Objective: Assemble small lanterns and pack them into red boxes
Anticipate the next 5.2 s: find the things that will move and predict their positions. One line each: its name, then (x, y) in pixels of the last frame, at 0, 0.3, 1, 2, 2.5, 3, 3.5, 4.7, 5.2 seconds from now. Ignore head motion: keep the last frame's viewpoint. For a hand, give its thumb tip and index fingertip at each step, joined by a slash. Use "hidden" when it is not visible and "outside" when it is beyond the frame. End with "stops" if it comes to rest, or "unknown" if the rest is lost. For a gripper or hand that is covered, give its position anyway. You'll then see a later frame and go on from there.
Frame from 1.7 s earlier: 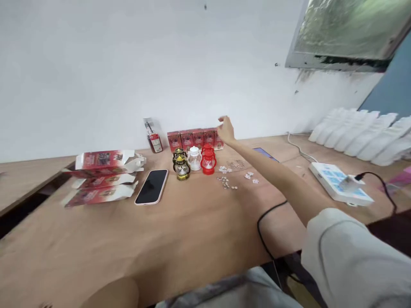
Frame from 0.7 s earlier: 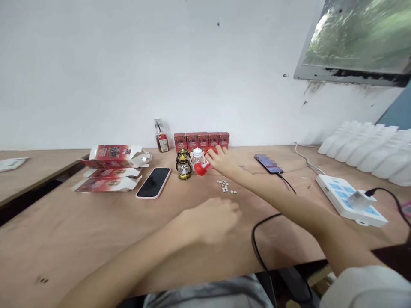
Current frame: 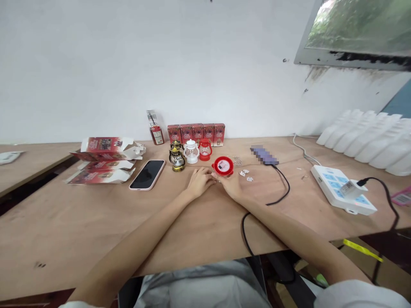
small red lantern: (223, 167) (220, 169) (218, 168) (215, 168) (218, 174) (215, 178) hidden (215, 176) (219, 169)
left hand: (215, 181)/(215, 181) (213, 181)/(213, 179) (209, 184)/(206, 183) (205, 181)/(206, 182) (215, 175)/(215, 175) (215, 177)/(213, 177) (209, 179)/(210, 180) (214, 174)/(215, 173) (208, 170)/(208, 171)

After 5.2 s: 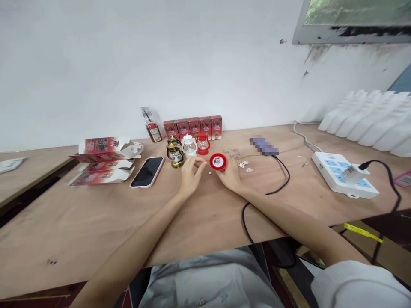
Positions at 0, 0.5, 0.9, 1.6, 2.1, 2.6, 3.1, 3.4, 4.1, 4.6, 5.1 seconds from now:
small red lantern: (218, 162) (218, 162) (215, 167) (213, 169) (213, 172) (212, 171) (215, 168) (253, 145) (241, 148) (214, 163) (211, 166)
small white battery cover: hidden hidden hidden hidden hidden hidden hidden hidden (227, 165) (193, 163) (201, 166)
left hand: (206, 164)/(206, 165) (209, 172)/(206, 175) (210, 166)/(211, 166) (210, 167)/(211, 166) (214, 171)/(210, 165) (212, 171)/(210, 163) (210, 166)/(208, 159) (220, 170)/(225, 166) (228, 167)/(228, 170) (192, 161)/(193, 165) (199, 167)/(202, 166)
right hand: (217, 167)/(218, 157) (220, 168)/(218, 157) (218, 171)/(214, 160) (217, 173)/(211, 161) (215, 172)/(211, 162) (215, 171)/(211, 161) (217, 169)/(214, 159) (246, 152)/(250, 145) (238, 154)/(242, 146) (210, 171)/(216, 159) (211, 173)/(212, 160)

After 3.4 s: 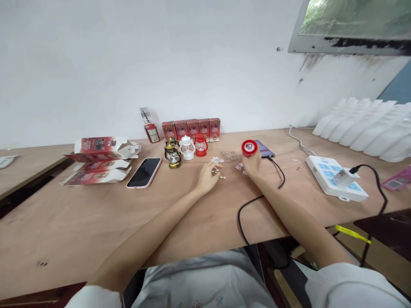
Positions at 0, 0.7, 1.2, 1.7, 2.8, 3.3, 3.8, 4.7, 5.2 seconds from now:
small red lantern: (249, 148) (238, 151) (212, 164) (208, 168) (207, 173) (207, 173) (205, 173) (208, 172) (194, 167)
small white battery cover: hidden (224, 167) (191, 164) (198, 167) (203, 174) (203, 175) (203, 174) (207, 173) (189, 170)
left hand: (217, 172)/(222, 168) (225, 169)/(225, 172) (189, 162)/(190, 166) (196, 169)/(199, 167) (203, 176)/(200, 179) (202, 177)/(201, 178) (206, 176)/(200, 166) (205, 171)/(205, 167) (189, 168)/(187, 167)
right hand: (243, 155)/(247, 147) (235, 156)/(239, 148) (207, 173)/(213, 161) (208, 174)/(209, 162) (208, 176)/(207, 165) (207, 177)/(206, 165) (207, 177)/(206, 166) (211, 174)/(209, 162) (222, 166)/(217, 154)

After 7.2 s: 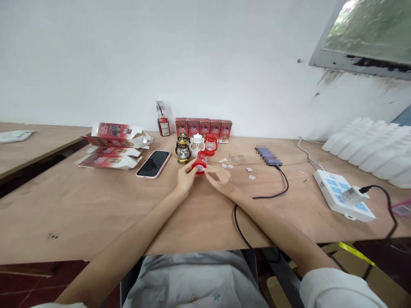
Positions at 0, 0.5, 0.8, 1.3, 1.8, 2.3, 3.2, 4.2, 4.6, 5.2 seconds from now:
left hand: (200, 167)/(198, 157) (201, 167)/(199, 157) (200, 168)/(199, 157) (201, 166)/(198, 157) (203, 166)/(199, 159) (201, 167)/(199, 160) (200, 168)/(201, 163) (203, 169)/(201, 162) (198, 164)/(194, 160) (192, 162)/(191, 162)
right hand: (209, 172)/(204, 172) (205, 172)/(202, 174) (205, 172)/(201, 173) (207, 169)/(204, 169) (206, 169)/(204, 169) (206, 168)/(205, 167) (206, 168)/(205, 165) (206, 170)/(204, 174) (231, 159)/(229, 156) (246, 162)/(241, 157)

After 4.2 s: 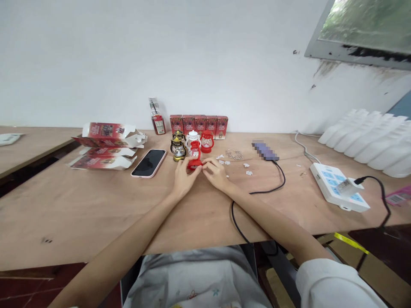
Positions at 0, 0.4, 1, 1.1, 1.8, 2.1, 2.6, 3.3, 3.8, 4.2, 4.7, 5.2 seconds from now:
small red lantern: (195, 157) (193, 157) (195, 160) (195, 160) (196, 162) (200, 167) stops
thin wire lantern handle: hidden hidden hidden hidden (235, 154) (219, 154) (214, 155) (215, 156) (216, 156) (217, 157) (217, 160) (218, 162)
left hand: (199, 166)/(197, 159) (194, 162)/(190, 157) (187, 160)/(187, 160) (187, 160)/(187, 160) (184, 157)/(189, 162) (194, 161)/(195, 166) stops
right hand: (202, 167)/(201, 171) (227, 156)/(225, 152) (243, 158)/(238, 153) (243, 158)/(238, 153) (239, 147)/(235, 145) (221, 147)/(218, 154) (216, 152)/(215, 154) (216, 152)/(216, 153) (217, 152)/(217, 154) (214, 155)/(217, 158) (214, 157)/(217, 161) (212, 159)/(217, 162)

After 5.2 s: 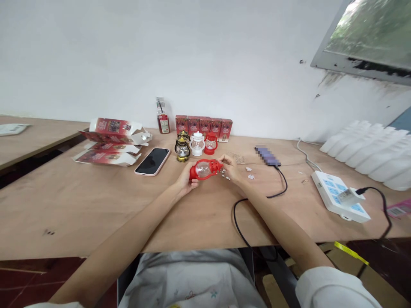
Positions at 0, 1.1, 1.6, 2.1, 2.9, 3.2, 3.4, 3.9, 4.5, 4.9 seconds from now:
small red lantern: (205, 169) (206, 164) (201, 160) (197, 159) (194, 159) (200, 163) (204, 167) stops
red printed carton with white flaps: (116, 127) (116, 127) (116, 127) (116, 127) (116, 127) (116, 127) (116, 127) (108, 127) (168, 147) (187, 164)
left hand: (197, 163)/(199, 169) (199, 159)/(196, 164) (202, 163)/(196, 163) (202, 171)/(198, 162) (195, 154)/(198, 161) (207, 169)/(201, 162) (209, 179)/(202, 163) (141, 137)/(129, 117) (172, 154)/(163, 144) (191, 176)/(186, 157)
right hand: (216, 161)/(220, 164) (221, 155)/(219, 157) (208, 169)/(202, 165) (204, 176)/(197, 169) (221, 163)/(218, 157) (228, 161)/(227, 156) (226, 160)/(225, 156) (209, 176)/(207, 170) (197, 187)/(197, 172) (204, 183)/(201, 166)

